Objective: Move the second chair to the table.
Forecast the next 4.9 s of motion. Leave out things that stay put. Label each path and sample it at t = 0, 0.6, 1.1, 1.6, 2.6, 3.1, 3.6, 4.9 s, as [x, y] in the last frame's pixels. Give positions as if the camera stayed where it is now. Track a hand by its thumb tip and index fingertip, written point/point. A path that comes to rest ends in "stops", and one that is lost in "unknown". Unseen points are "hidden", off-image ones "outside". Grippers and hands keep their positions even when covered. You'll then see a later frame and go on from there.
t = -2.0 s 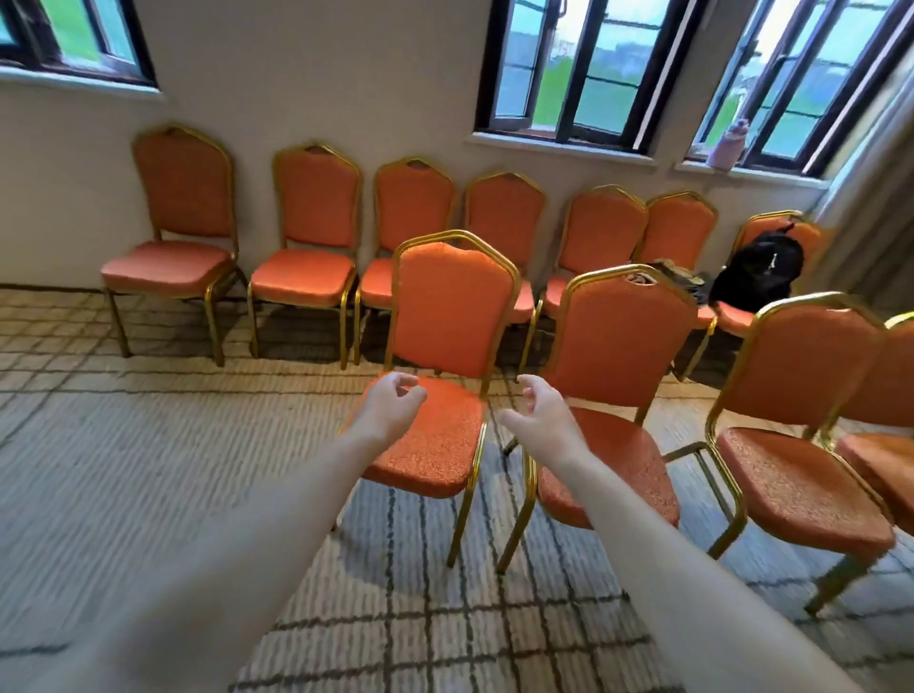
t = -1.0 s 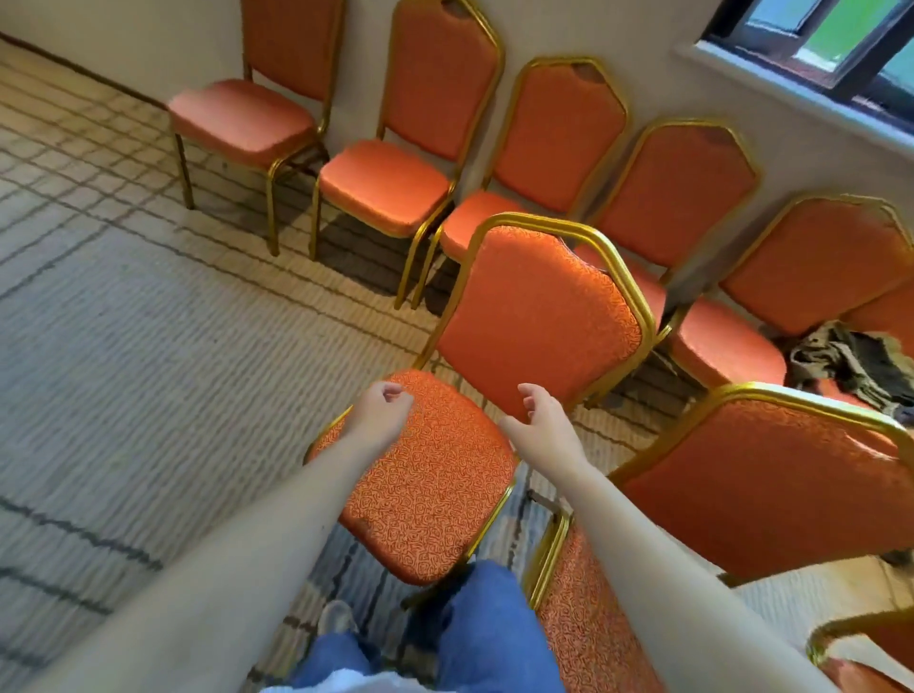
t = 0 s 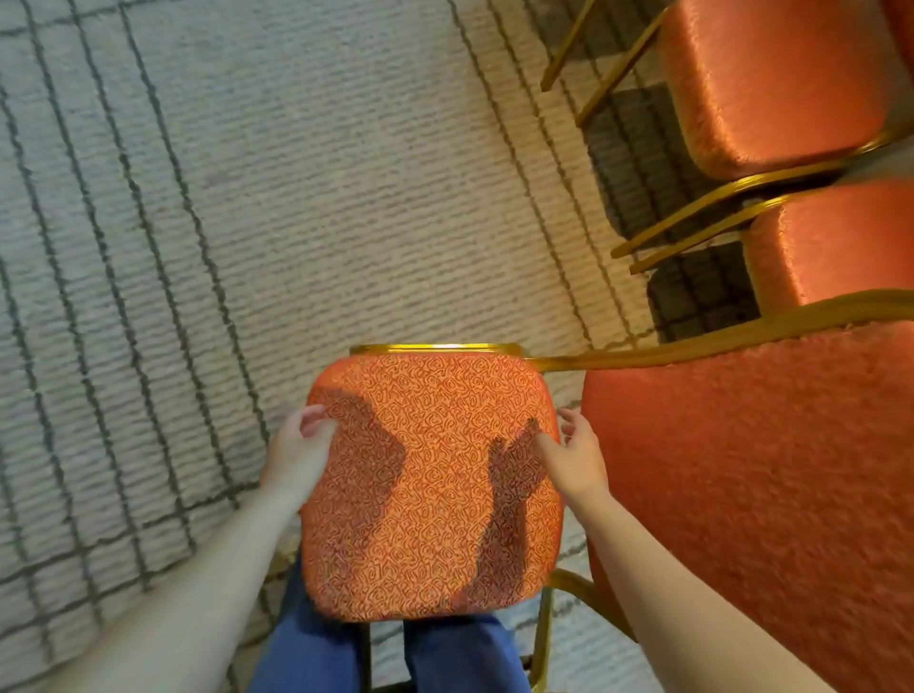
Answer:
orange banquet chair with gold frame: [478, 483] [467, 472] [464, 464] [458, 466] [419, 558] [166, 317] outside outside
left hand: [332, 424]/[328, 411] [325, 419]/[309, 425] [324, 418]/[324, 433] [303, 417]/[301, 442] outside outside outside outside
right hand: [534, 431]/[554, 411] [538, 413]/[548, 415] [529, 412]/[523, 431] [526, 412]/[517, 431] [628, 271]/[555, 324] outside/[386, 141] outside outside

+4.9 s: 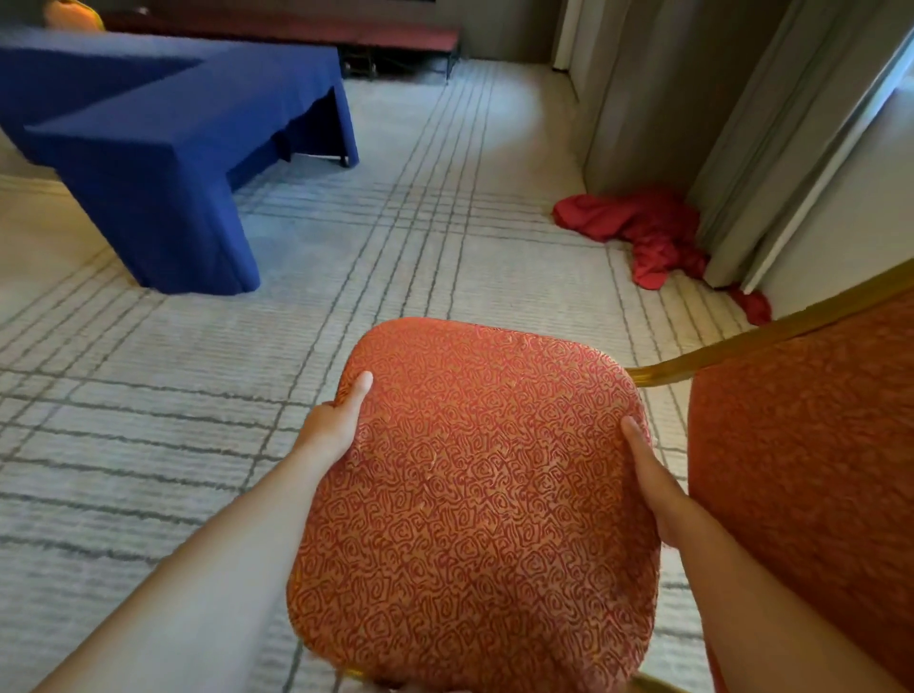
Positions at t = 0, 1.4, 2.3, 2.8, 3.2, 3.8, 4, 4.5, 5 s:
orange banquet chair with gold frame: [521, 500] [469, 152] [446, 92] [443, 70] [439, 54] [416, 30] [409, 28] [386, 21] [339, 12]
left hand: [367, 371]/[352, 411] [405, 106]/[400, 135] [398, 52]/[393, 79] [401, 31]/[399, 58] [400, 23]/[397, 45] [381, 4]/[379, 24] [376, 4]/[374, 26] [352, 1]/[352, 19] outside/[306, 9]
right hand: [624, 412]/[603, 436] [506, 111]/[504, 150] [473, 72]/[473, 99] [468, 56]/[471, 76] [458, 40]/[458, 58] [432, 10]/[435, 32] [424, 10]/[427, 30] [396, 5]/[399, 27] outside/[348, 18]

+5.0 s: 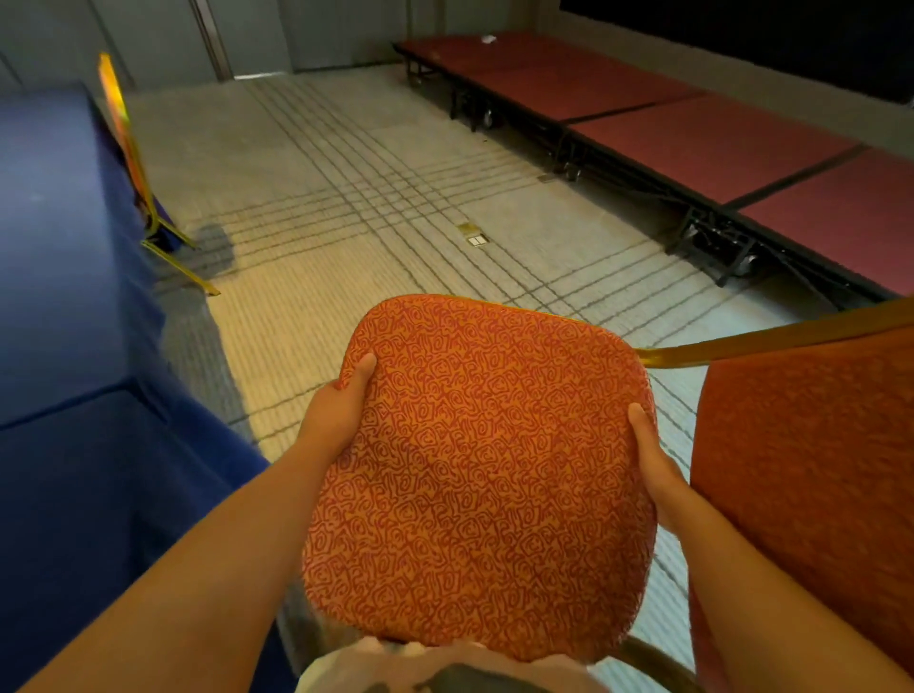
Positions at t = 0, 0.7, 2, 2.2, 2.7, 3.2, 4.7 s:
orange banquet chair with gold frame: [528, 474] [407, 254] [241, 149] [240, 166] [244, 208] [252, 238] [269, 219]
left hand: [370, 351]/[367, 391] [275, 195]/[280, 241] [130, 114]/[146, 145] [139, 136]/[153, 167] [160, 194]/[171, 220] [174, 225]/[181, 247] [206, 139]/[207, 139]
right hand: [634, 403]/[611, 434] [437, 185]/[443, 225] [253, 108]/[272, 144] [253, 123]/[270, 157] [250, 170]/[262, 192] [258, 198]/[276, 227] [245, 124]/[252, 130]

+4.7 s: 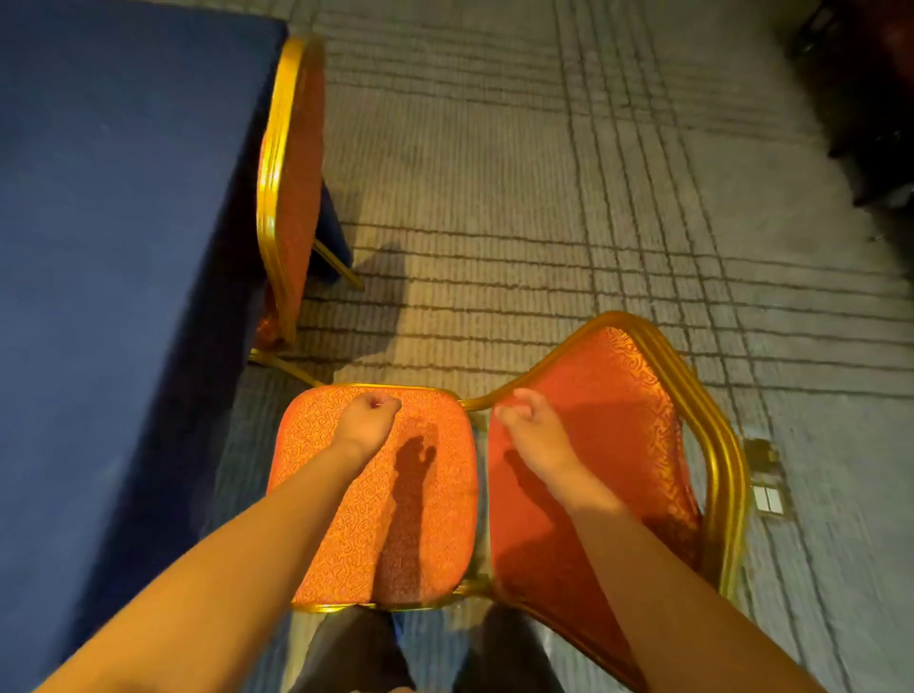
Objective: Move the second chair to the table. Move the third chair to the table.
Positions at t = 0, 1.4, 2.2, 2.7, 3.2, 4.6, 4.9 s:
orange banquet chair with gold frame: [443, 496] [443, 496] [456, 476] [455, 476] [412, 476] [260, 438] [237, 464]
left hand: [396, 403]/[397, 412] [495, 517]/[520, 528] [534, 564]/[537, 583] [526, 568]/[530, 600] [470, 584]/[484, 609] [171, 529]/[180, 566] [102, 579]/[132, 591]
right hand: [498, 415]/[509, 406] [540, 393]/[518, 375] [527, 389]/[522, 375] [522, 395]/[528, 382] [475, 395]/[484, 381] [225, 361]/[241, 345] [153, 421]/[172, 421]

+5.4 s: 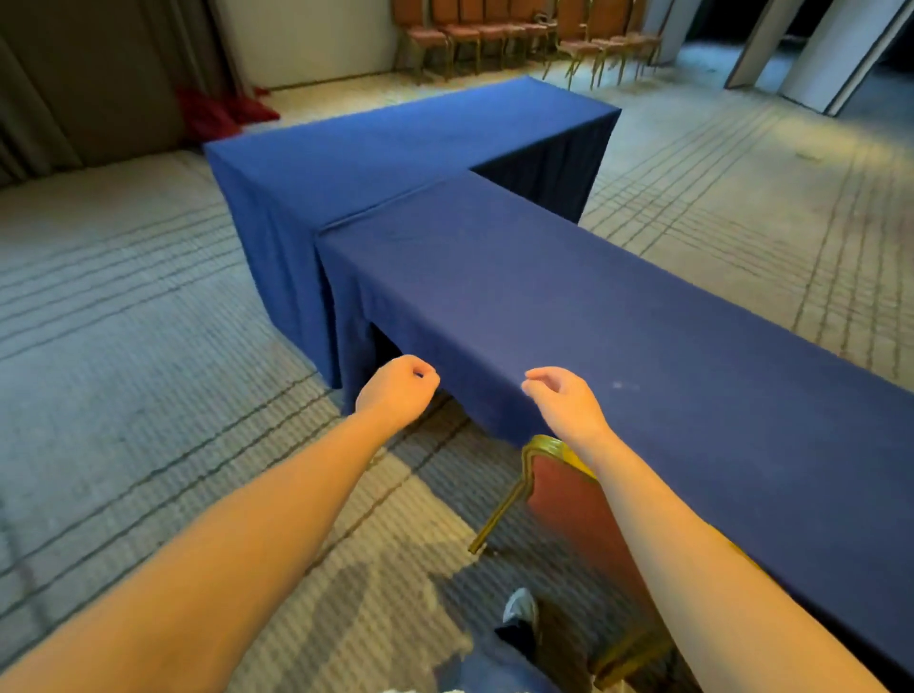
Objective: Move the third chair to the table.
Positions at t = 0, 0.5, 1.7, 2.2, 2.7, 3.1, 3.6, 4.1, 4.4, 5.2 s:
left hand: [428, 375]/[430, 387] [173, 341]/[181, 353] outside outside outside outside outside outside outside outside
right hand: [525, 385]/[523, 376] [292, 325]/[304, 314] [83, 61]/[103, 66] [143, 5]/[157, 11] outside outside outside outside outside outside

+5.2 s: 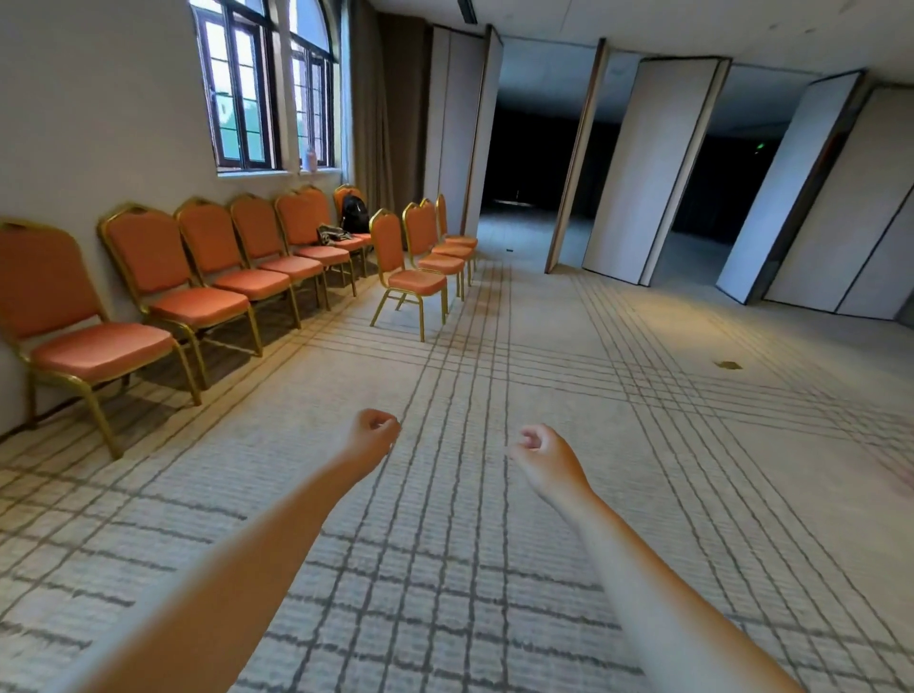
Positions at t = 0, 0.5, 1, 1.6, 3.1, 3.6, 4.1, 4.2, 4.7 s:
left hand: [396, 423]/[401, 431] [451, 305]/[453, 308] [462, 261]/[457, 264] [462, 236]/[456, 238] [449, 211]/[445, 214] [433, 214]/[429, 216] [409, 220]/[406, 223] [407, 224]/[404, 227] [412, 236]/[411, 241]
right hand: [507, 443]/[517, 428] [510, 315]/[516, 313] [501, 265]/[506, 263] [492, 239]/[496, 240] [464, 211]/[464, 211] [442, 211]/[439, 211] [416, 216]/[411, 216] [412, 217]/[406, 217] [402, 229]/[395, 232]

